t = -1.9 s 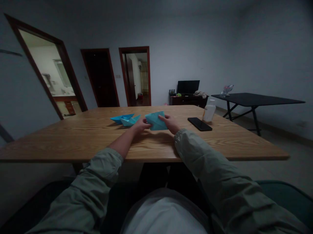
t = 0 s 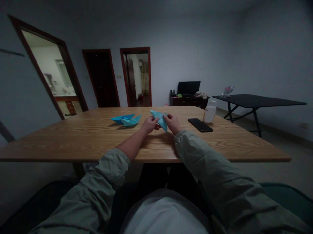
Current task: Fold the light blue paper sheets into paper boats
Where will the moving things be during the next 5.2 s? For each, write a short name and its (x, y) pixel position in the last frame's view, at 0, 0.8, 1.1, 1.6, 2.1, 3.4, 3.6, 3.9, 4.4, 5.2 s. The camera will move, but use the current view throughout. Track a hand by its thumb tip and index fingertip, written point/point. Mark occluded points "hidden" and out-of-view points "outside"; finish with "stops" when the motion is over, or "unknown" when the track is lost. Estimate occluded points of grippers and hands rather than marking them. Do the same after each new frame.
light blue folded paper boat: (160, 120) (158, 121) (157, 120) (157, 120) (158, 120) (155, 118) (156, 119) (156, 123) (156, 124) (162, 128)
left hand: (160, 117)/(159, 120) (160, 120)/(158, 116) (159, 120)/(156, 116) (158, 121)/(156, 115) (159, 120)/(156, 116) (154, 118)/(152, 112) (154, 119)/(152, 113) (156, 124)/(156, 123) (157, 127)/(159, 124) (158, 132)/(157, 129)
right hand: (163, 115)/(163, 116) (157, 122)/(155, 116) (156, 122)/(155, 115) (156, 122)/(156, 114) (158, 122)/(157, 113) (162, 120)/(158, 113) (160, 120)/(159, 116) (160, 123)/(159, 123) (158, 125)/(158, 124) (166, 122)/(163, 116)

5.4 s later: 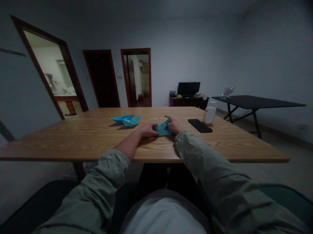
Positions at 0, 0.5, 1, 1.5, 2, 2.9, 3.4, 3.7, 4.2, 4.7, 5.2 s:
light blue folded paper boat: (163, 129) (164, 129) (163, 127) (159, 125) (154, 122) stops
left hand: (159, 134)/(159, 132) (158, 135)/(162, 132) (156, 118)/(159, 116) (158, 124)/(159, 123) (152, 121)/(153, 120) (148, 112)/(153, 118) (149, 111)/(156, 116) (149, 111)/(159, 117) (149, 110)/(159, 118) (153, 114)/(157, 118) (150, 111)/(156, 116)
right hand: (169, 125)/(165, 117) (169, 125)/(165, 119) (168, 123)/(164, 118) (165, 118)/(160, 114) (160, 121)/(159, 116) (155, 126)/(156, 120) (153, 129)/(154, 117) (152, 128)/(153, 117) (153, 127)/(153, 118) (154, 126)/(153, 119) (154, 123)/(153, 116)

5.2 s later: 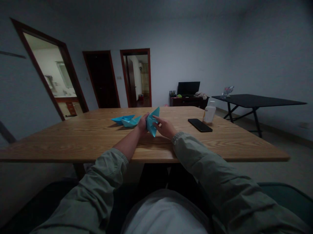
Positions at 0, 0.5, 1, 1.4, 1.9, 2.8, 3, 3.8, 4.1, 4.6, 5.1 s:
right hand: (154, 124)/(152, 116) (153, 124)/(152, 118) (153, 128)/(149, 122) (154, 123)/(154, 117) (153, 120)/(156, 114) (153, 121)/(154, 118) (152, 125)/(152, 114) (152, 124)/(152, 115) (153, 123)/(152, 116) stops

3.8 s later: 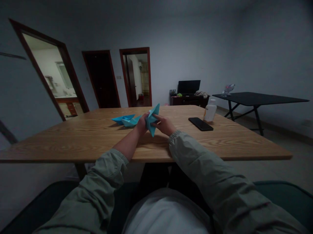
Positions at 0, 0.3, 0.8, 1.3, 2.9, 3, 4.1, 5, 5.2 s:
light blue folded paper boat: (152, 120) (152, 120) (152, 121) (152, 121) (151, 121) (151, 120) (158, 125) stops
right hand: (152, 124)/(151, 115) (153, 122)/(152, 116) (153, 122)/(153, 117) (153, 120)/(153, 116) (154, 122)/(152, 118) (153, 120)/(152, 116) (165, 125)/(163, 121) (171, 125)/(170, 124) (171, 124)/(170, 125)

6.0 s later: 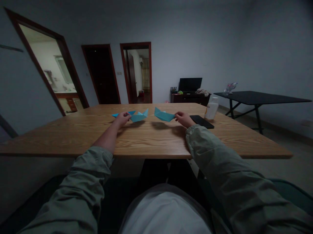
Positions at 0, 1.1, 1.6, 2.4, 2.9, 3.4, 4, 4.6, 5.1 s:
light blue folded paper boat: (164, 116) (165, 117) (163, 116) (157, 113) stops
darker blue paper boat: (122, 114) (127, 115) (125, 116) (159, 105) (155, 107) (152, 105) (155, 108) (157, 110) (158, 108)
left hand: (131, 116)/(130, 116) (125, 116)/(123, 109) (120, 118)/(119, 117) (150, 109)/(148, 107) (146, 109)/(138, 100) (147, 108)/(146, 106) (149, 108)/(149, 106) (152, 109)/(154, 106) (153, 110)/(152, 108)
right hand: (176, 116)/(174, 117) (172, 118)/(171, 112) (169, 119)/(168, 114) (171, 103)/(169, 102) (161, 112)/(162, 111) (154, 120)/(154, 117) (157, 113)/(154, 117) (154, 115)/(154, 120) (156, 114)/(155, 116)

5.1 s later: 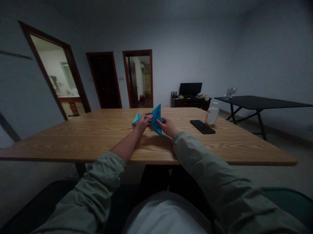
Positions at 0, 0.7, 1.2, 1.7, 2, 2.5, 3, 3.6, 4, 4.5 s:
darker blue paper boat: (156, 120) (155, 121) (152, 120) (150, 116) (152, 115) (155, 116) (154, 120) stops
left hand: (153, 116)/(152, 115) (157, 119)/(156, 116) (154, 116)/(151, 115) (145, 112)/(145, 113) (148, 114)/(148, 115) (150, 115)/(148, 112) (153, 121)/(152, 116) (155, 126)/(155, 123) (154, 126)/(155, 123) (154, 122)/(154, 121)
right hand: (156, 120)/(155, 122) (154, 122)/(153, 122) (157, 119)/(157, 121) (159, 118)/(160, 118) (161, 115)/(161, 116) (166, 112)/(164, 113) (159, 117)/(159, 113) (157, 119)/(156, 119) (157, 119)/(158, 122) (157, 120)/(159, 121)

